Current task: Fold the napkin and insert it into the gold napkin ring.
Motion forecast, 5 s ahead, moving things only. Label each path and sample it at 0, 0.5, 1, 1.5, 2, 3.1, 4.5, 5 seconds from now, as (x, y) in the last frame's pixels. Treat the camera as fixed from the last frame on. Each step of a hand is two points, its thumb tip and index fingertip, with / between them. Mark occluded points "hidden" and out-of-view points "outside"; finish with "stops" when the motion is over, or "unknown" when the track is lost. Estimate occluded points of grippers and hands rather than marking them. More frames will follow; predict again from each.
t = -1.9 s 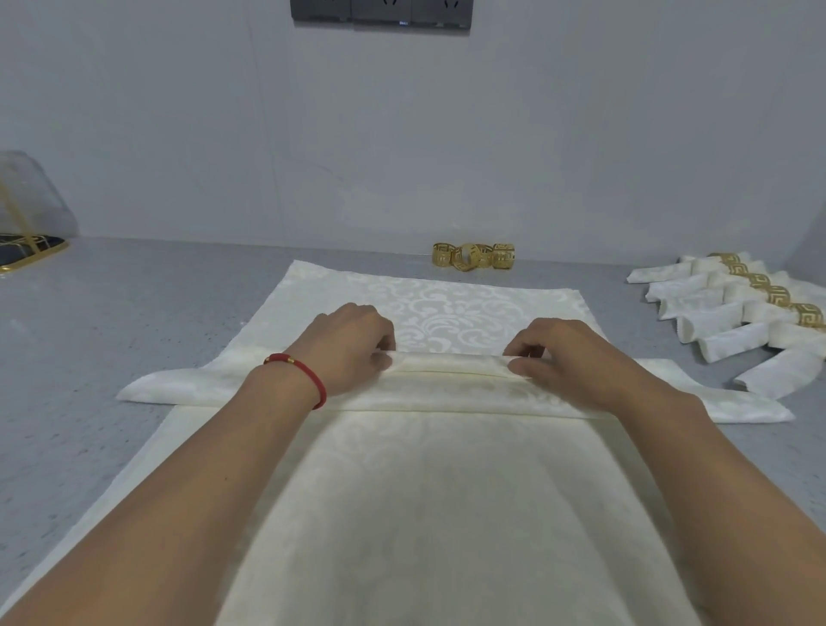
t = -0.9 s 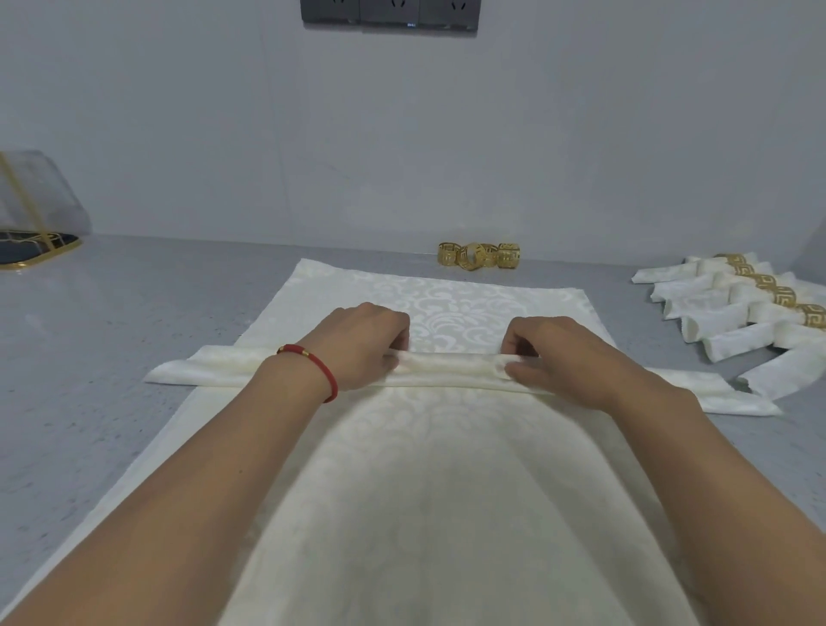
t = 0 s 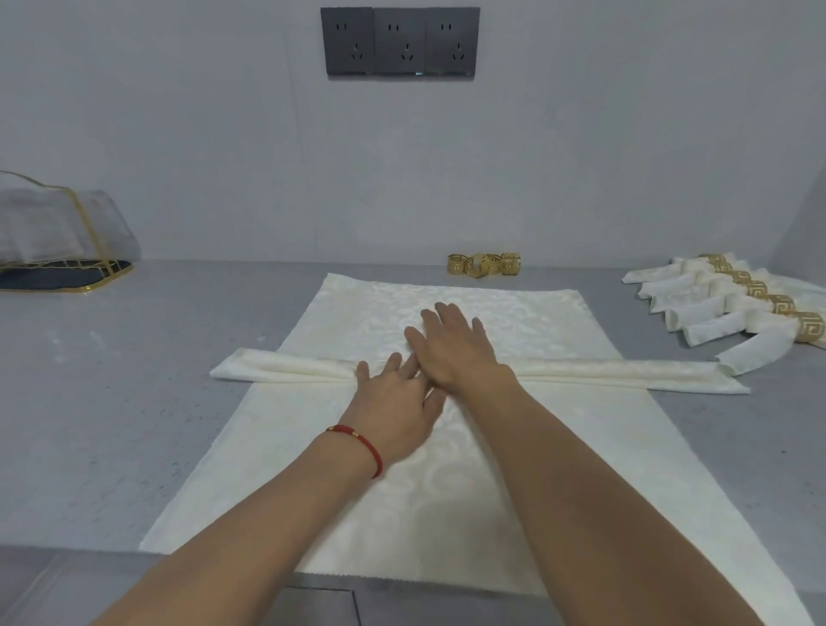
cream damask cloth napkin: (523, 372) (479, 370) (438, 367) (564, 374) (451, 378) (482, 375) (467, 375) (477, 359)
left hand: (438, 387)/(440, 370) (421, 366)/(417, 334) (428, 354)/(416, 358) (428, 362)/(428, 354) (440, 365)/(443, 364) (459, 366)/(434, 369) (461, 373)/(433, 371) (466, 360)/(459, 355)
right hand: (413, 329)/(427, 315) (534, 329)/(555, 308) (451, 354)/(449, 330) (440, 358)/(451, 327) (447, 355)/(455, 332) (510, 353)/(519, 359) (480, 387)/(464, 357) (484, 362)/(464, 351)

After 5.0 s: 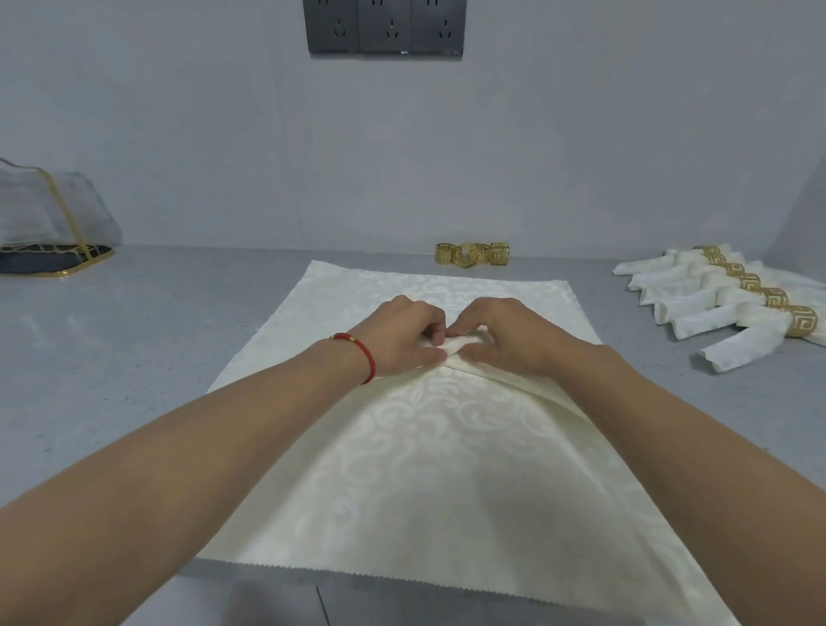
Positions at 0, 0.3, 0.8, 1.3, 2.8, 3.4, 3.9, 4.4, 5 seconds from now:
cream damask cloth napkin: (454, 350) (453, 354) (472, 354) (485, 346) (394, 291) (398, 281) (416, 299) (433, 300) (434, 288)
gold napkin ring: (466, 256) (466, 256) (466, 256) (466, 256) (485, 232) (522, 281) (485, 309) (460, 295) (460, 287)
left hand: (443, 351)/(436, 345) (441, 348)/(436, 346) (451, 350)/(456, 335) (443, 337)/(450, 329) (354, 298)/(357, 300) (340, 318)/(340, 306) (357, 320)/(360, 311) (400, 322)/(408, 321) (399, 308)/(402, 307)
right hand: (462, 352)/(442, 341) (470, 350)/(464, 349) (469, 354)/(455, 348) (496, 320)/(486, 318) (475, 242)/(493, 227) (507, 304)/(528, 282) (473, 338)/(493, 303) (444, 310)/(476, 288) (472, 287)/(464, 282)

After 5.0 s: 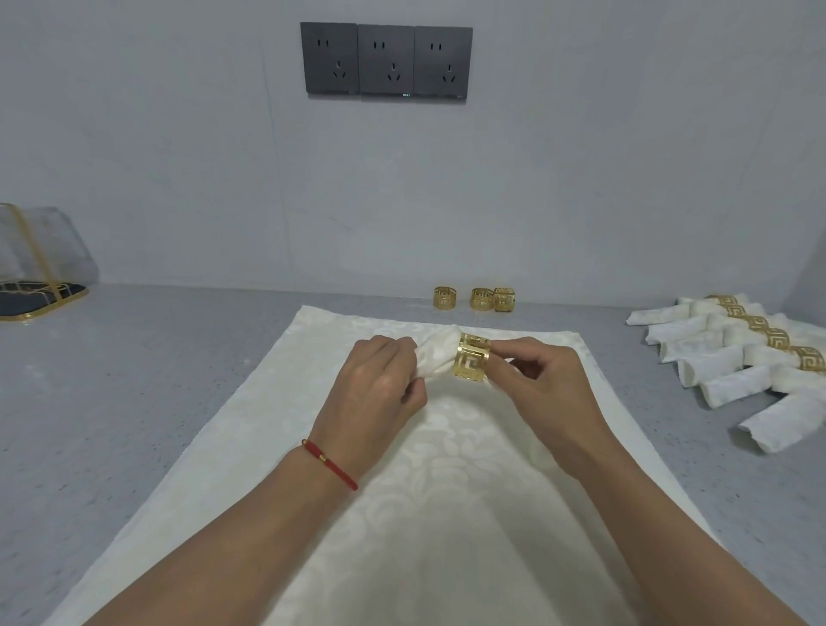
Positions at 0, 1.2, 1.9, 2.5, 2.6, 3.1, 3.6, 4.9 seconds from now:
cream damask cloth napkin: (439, 352) (458, 370) (463, 365) (443, 391) (445, 402) (490, 428) (445, 417) (482, 408)
gold napkin ring: (471, 358) (489, 372) (428, 370) (471, 388) (476, 387) (463, 425) (469, 411) (521, 390)
left hand: (397, 374)/(401, 374) (416, 385)/(422, 382) (448, 383)/(446, 357) (444, 394)/(452, 355) (448, 390)/(452, 356) (462, 416)/(460, 393) (452, 416)/(456, 375) (499, 385)/(498, 380)
right hand: (482, 353)/(474, 349) (478, 367)/(480, 369) (486, 363)/(485, 365) (492, 370)/(541, 399) (498, 376)/(535, 401) (493, 441)/(534, 444) (488, 382)/(483, 396) (511, 411)/(508, 367)

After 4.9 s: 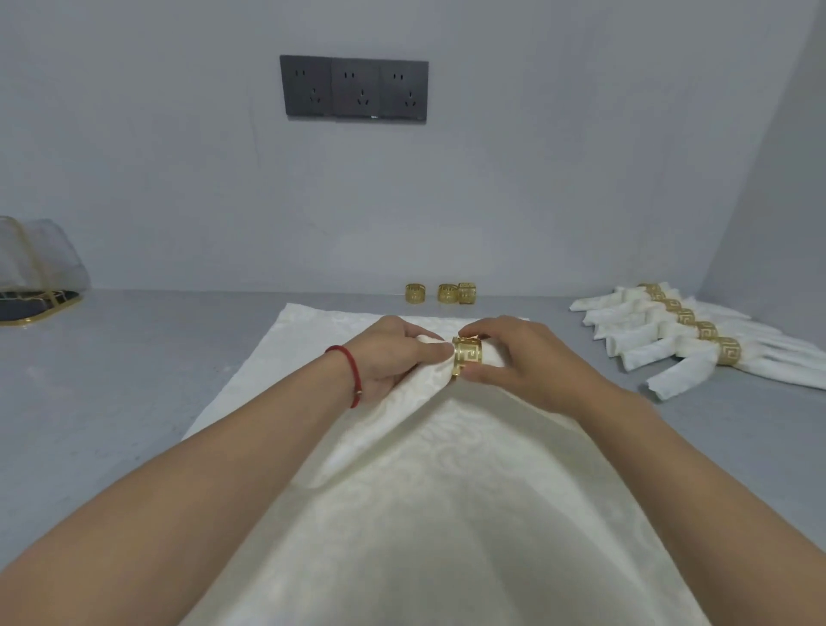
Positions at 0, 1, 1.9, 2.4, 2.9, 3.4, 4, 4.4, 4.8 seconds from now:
cream damask cloth napkin: (436, 368) (726, 390) (719, 376) (713, 381) stops
gold napkin ring: (466, 354) (763, 376) (755, 366) (749, 367) (749, 367) (749, 367) (749, 367) (749, 367) hidden
cream damask cloth napkin: (426, 445) (426, 445) (426, 445) (426, 445) (382, 403) (421, 495) (404, 530) (416, 450) (413, 426)
left hand: (451, 352)/(451, 351) (580, 400)/(572, 396) (575, 401)/(572, 395) (492, 457)/(502, 446) (390, 449)/(440, 399) (367, 467)/(354, 490) (328, 499)/(334, 486) (350, 370)/(334, 401) (344, 352)/(346, 358)
right hand: (459, 371)/(458, 339) (757, 387)/(747, 365) (760, 383)/(745, 352) (538, 478)/(537, 460) (534, 438)/(520, 416) (564, 516)/(593, 521) (509, 484)/(525, 503) (465, 362)/(495, 409) (472, 359)/(482, 367)

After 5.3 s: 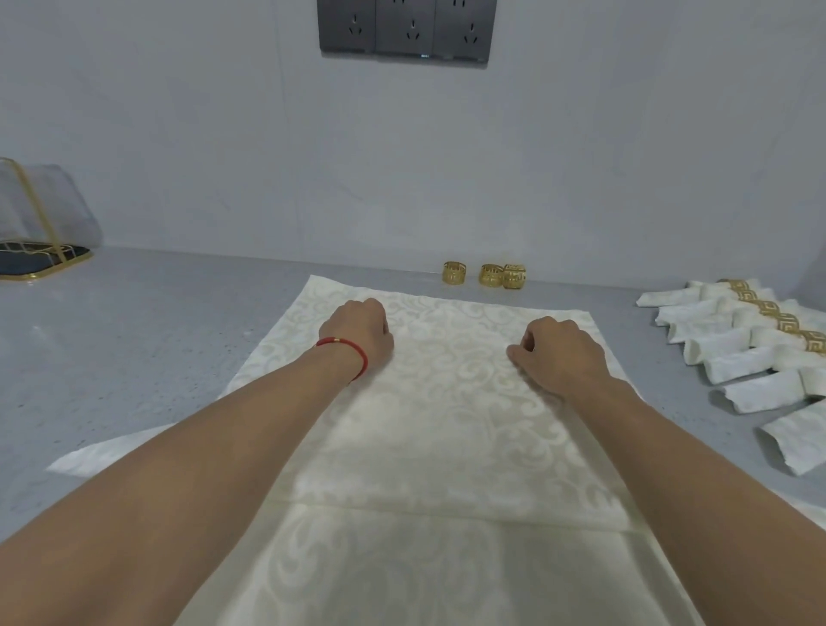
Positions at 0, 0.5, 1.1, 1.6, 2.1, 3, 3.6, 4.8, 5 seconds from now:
cream damask cloth napkin: (452, 426) (451, 432) (450, 441) (446, 442) (442, 440) (442, 447) (447, 450) (444, 438) (441, 441)
left hand: (375, 331)/(378, 330) (415, 319)/(409, 311) (437, 347)/(444, 330) (431, 327)/(432, 321) (434, 314)/(437, 315) (424, 322)/(438, 317) (420, 325)/(433, 333) (416, 327)/(426, 325) (412, 337)/(419, 348)
right hand: (520, 348)/(532, 355) (487, 343)/(477, 340) (454, 315)/(458, 315) (475, 328)/(458, 328) (473, 311)/(466, 301) (464, 328)/(464, 332) (471, 336)/(461, 340) (482, 338)/(475, 337) (476, 342)/(476, 345)

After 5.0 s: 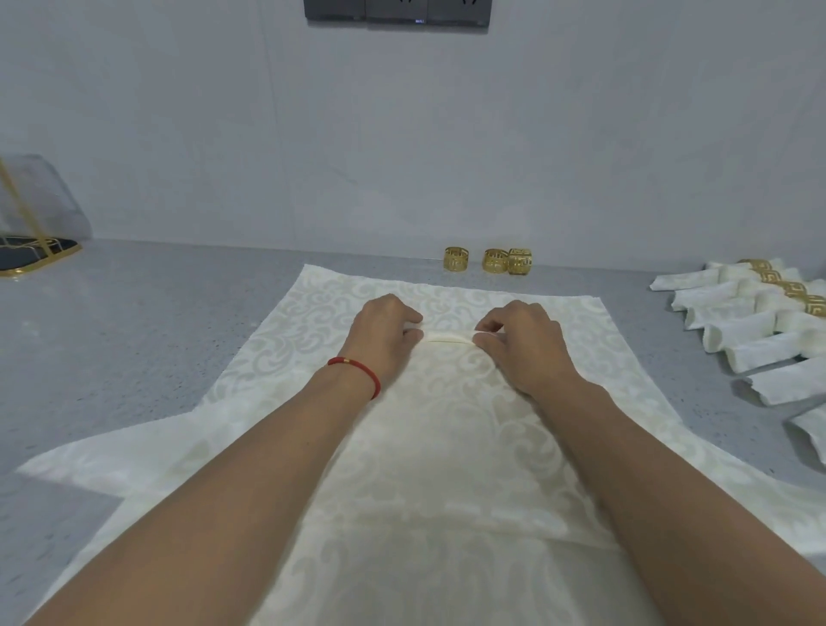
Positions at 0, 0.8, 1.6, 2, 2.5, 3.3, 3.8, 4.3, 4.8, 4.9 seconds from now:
cream damask cloth napkin: (445, 432) (448, 433) (450, 435) (446, 434) (444, 433) (444, 427) (446, 414) (449, 405) stops
left hand: (410, 328)/(418, 340) (404, 337)/(410, 344) (392, 346)/(400, 357) (377, 353)/(398, 352) (382, 357)/(396, 350) (388, 365)/(396, 366) (378, 359)/(396, 365) (366, 369)/(393, 369) (381, 376)/(388, 378) (373, 372)/(384, 374)
right hand: (479, 332)/(478, 335) (491, 346)/(487, 348) (507, 355)/(506, 367) (516, 366)/(514, 371) (512, 368)/(508, 371) (510, 374)/(505, 382) (513, 371)/(507, 381) (521, 380)/(508, 381) (506, 385)/(507, 387) (509, 384)/(509, 383)

